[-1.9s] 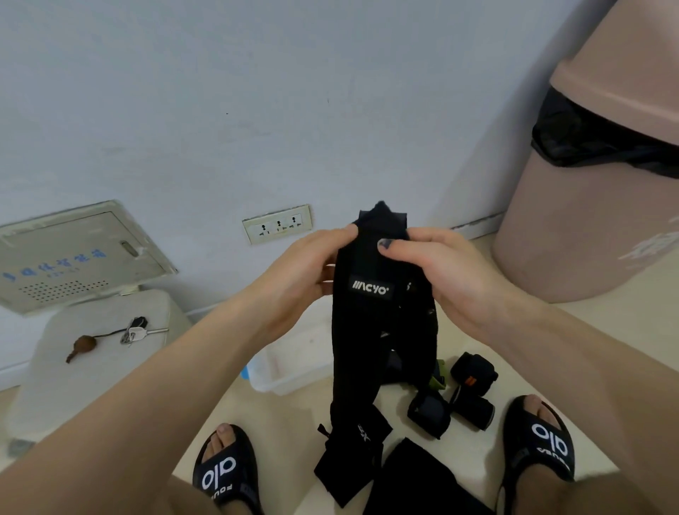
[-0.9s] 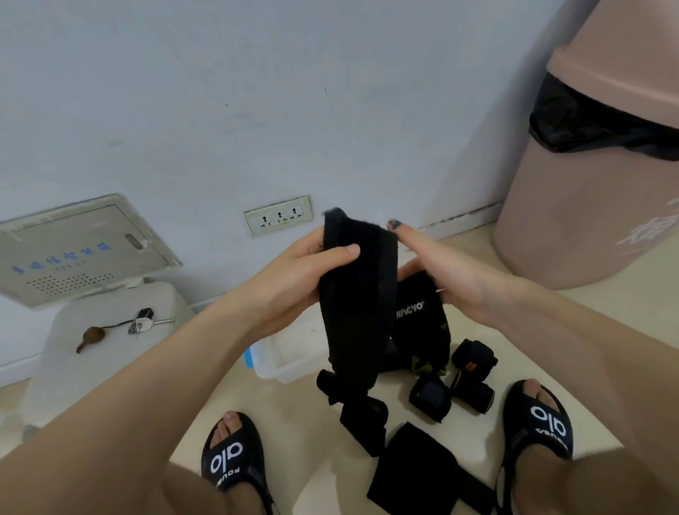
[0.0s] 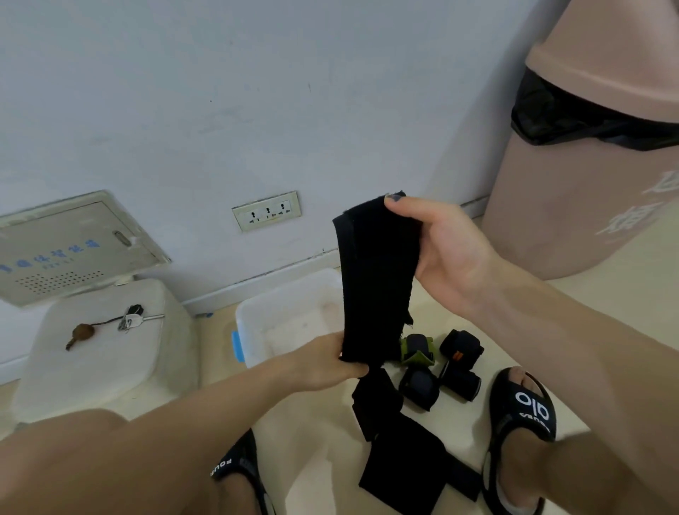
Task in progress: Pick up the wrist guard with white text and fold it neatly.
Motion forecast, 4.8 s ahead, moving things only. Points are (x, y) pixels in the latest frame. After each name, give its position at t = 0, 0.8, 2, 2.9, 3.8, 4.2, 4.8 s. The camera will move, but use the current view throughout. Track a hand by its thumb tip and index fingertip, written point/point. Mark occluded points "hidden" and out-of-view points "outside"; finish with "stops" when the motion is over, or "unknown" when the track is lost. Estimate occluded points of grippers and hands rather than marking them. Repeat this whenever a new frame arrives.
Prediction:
black ACYO wrist wrap: (373, 278) (360, 260) (369, 297) (352, 274) (324, 262) (329, 254) (319, 268)
black ACYO wrist wrap: (405, 281) (400, 260) (402, 319) (397, 307) (388, 282) (390, 299) (385, 280)
black XTEP wrist wrap: (376, 401) (358, 391) (331, 408) stops
left hand: (365, 367)/(367, 354) (366, 336)/(357, 372) (352, 239)/(372, 259) (337, 212)/(332, 211) (310, 229)/(311, 181) (318, 226)/(310, 163) (308, 212)/(309, 176)
right hand: (385, 206)/(368, 212) (386, 198)/(368, 197) (367, 227)/(348, 236) (363, 235)/(345, 235) (377, 234)/(364, 204) (352, 223)/(345, 235) (387, 226)/(365, 198)

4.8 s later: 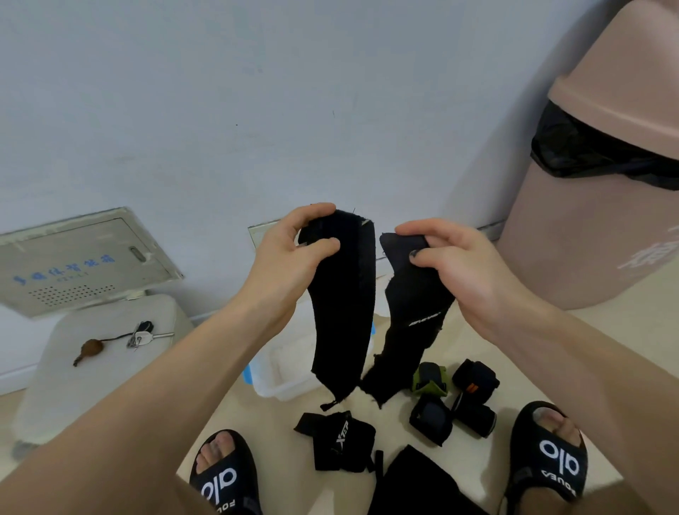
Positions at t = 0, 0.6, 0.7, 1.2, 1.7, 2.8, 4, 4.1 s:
black ACYO wrist wrap: (343, 303) (348, 296) (352, 304) (358, 305) (355, 320) (350, 312) (358, 302) (352, 304)
black ACYO wrist wrap: (412, 319) (428, 317) (426, 325) (406, 313) (407, 336) (384, 334) (365, 324) (366, 325)
left hand: (334, 244)/(337, 208) (339, 237)/(345, 240) (338, 241)/(347, 239) (358, 239)/(370, 228) (361, 238)/(365, 251) (345, 242)/(361, 223) (344, 230)/(351, 211) (350, 229)/(355, 212)
right hand: (415, 262)/(393, 233) (401, 249)/(394, 222) (396, 251)/(390, 228) (387, 253)/(387, 239) (390, 249)/(386, 252) (369, 256)/(373, 276) (367, 262)/(365, 267) (368, 266)/(361, 269)

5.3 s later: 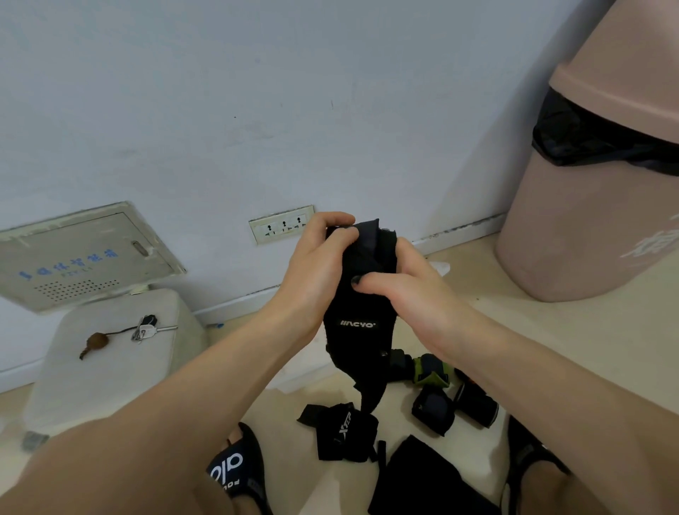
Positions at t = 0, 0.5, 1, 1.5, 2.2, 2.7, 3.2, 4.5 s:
black ACYO wrist wrap: (352, 303) (354, 303) (357, 304) (399, 299) (379, 305) (365, 321) (405, 309) (389, 311)
black ACYO wrist wrap: (363, 319) (369, 317) (375, 315) (409, 299) (401, 319) (408, 330) (419, 320) (403, 301)
left hand: (350, 233)/(359, 218) (350, 227)/(353, 213) (347, 219)/(342, 214) (393, 298)/(405, 278) (354, 248)/(386, 254) (364, 254)/(377, 255) (399, 270)/(380, 242) (387, 285)/(384, 254)
right hand: (355, 283)/(355, 249) (358, 286)/(361, 247) (360, 263)/(362, 247) (416, 219)/(408, 223) (391, 254)/(383, 267) (390, 270)/(390, 270) (413, 255)/(404, 257) (411, 266)/(409, 234)

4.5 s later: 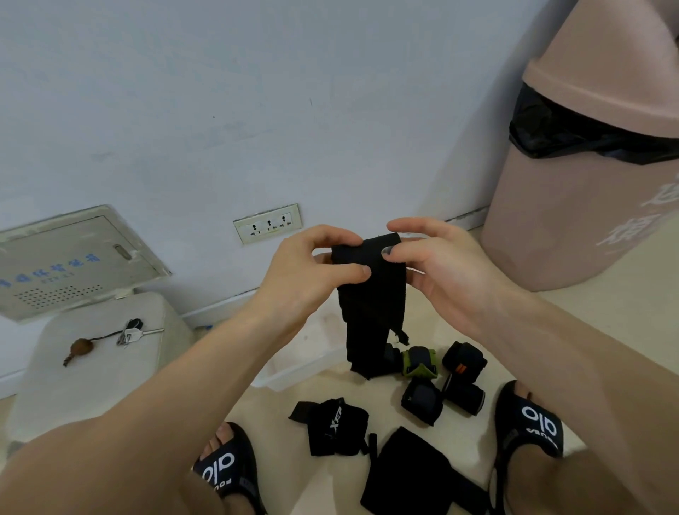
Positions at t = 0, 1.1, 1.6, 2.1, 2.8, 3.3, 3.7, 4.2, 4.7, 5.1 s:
black ACYO wrist wrap: (368, 303) (363, 306) (366, 302) (368, 286) (353, 260) (346, 258) (352, 261) (353, 253) (357, 249) (348, 242)
black ACYO wrist wrap: (382, 292) (384, 285) (379, 292) (374, 281) (359, 257) (353, 255) (360, 261) (359, 250) (364, 246) (355, 240)
left hand: (365, 277)/(362, 247) (360, 225)/(361, 239) (344, 225)/(359, 226) (358, 227)/(358, 212) (340, 221)/(348, 201) (337, 228)/(345, 213) (344, 223)/(351, 211) (345, 222)/(353, 205) (346, 219)/(353, 197) (331, 220)/(339, 201)
right hand: (388, 257)/(386, 227) (379, 234)/(376, 222) (371, 232)/(368, 238) (374, 214)/(369, 218) (363, 221)/(353, 202) (351, 214)/(347, 209) (357, 232)/(357, 219) (358, 217)/(351, 207) (361, 218)/(350, 198) (358, 203)/(346, 204)

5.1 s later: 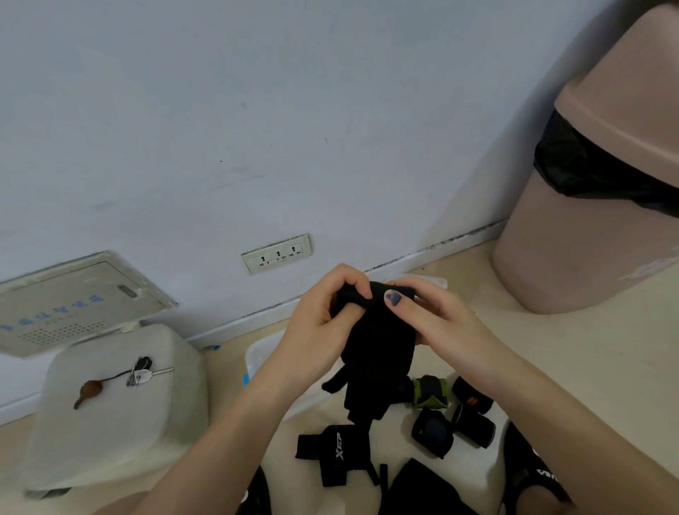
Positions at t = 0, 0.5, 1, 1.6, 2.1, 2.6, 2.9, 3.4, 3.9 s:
black ACYO wrist wrap: (377, 340) (380, 335) (369, 333) (386, 347) (387, 336) (394, 343) (386, 340) (391, 346) (381, 345)
black ACYO wrist wrap: (384, 338) (386, 335) (376, 331) (391, 344) (392, 334) (400, 344) (391, 338) (396, 343) (386, 340)
left hand: (355, 305)/(368, 299) (367, 296)/(373, 281) (356, 294)/(363, 281) (372, 307)/(380, 289) (371, 309)/(383, 291) (375, 299)/(385, 281) (369, 301)/(379, 290) (358, 284)/(378, 292) (366, 319)/(374, 296)
right hand: (386, 294)/(373, 292) (387, 305)/(380, 284) (382, 305)/(377, 282) (385, 283)/(380, 286) (386, 306)/(386, 290) (388, 305)/(388, 288) (384, 316)/(384, 287) (387, 313)/(389, 294) (387, 292)/(382, 282)

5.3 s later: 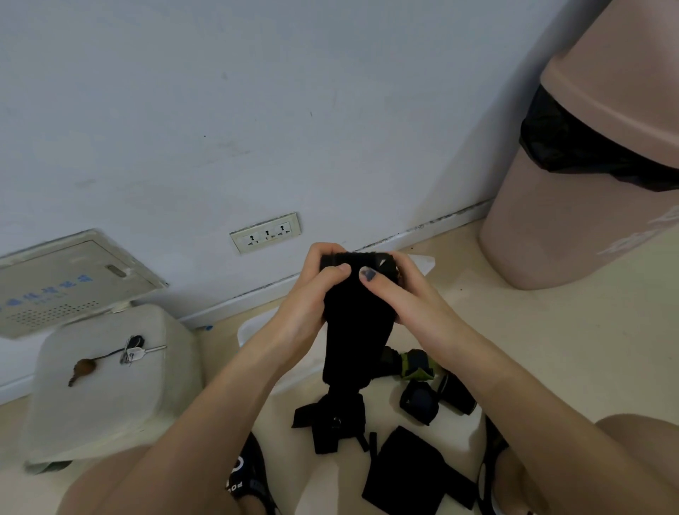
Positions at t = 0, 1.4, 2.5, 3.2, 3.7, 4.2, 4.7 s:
black ACYO wrist wrap: (359, 308) (362, 304) (368, 302) (367, 301) (367, 297) (362, 293) (360, 296)
black ACYO wrist wrap: (363, 299) (365, 290) (367, 289) (370, 285) (370, 284) (365, 279) (362, 279)
right hand: (360, 266)/(362, 258) (364, 268)/(364, 255) (363, 274)/(367, 257) (362, 278)/(364, 260) (371, 262)/(368, 258) (363, 263)/(363, 249) (359, 276)/(364, 244)

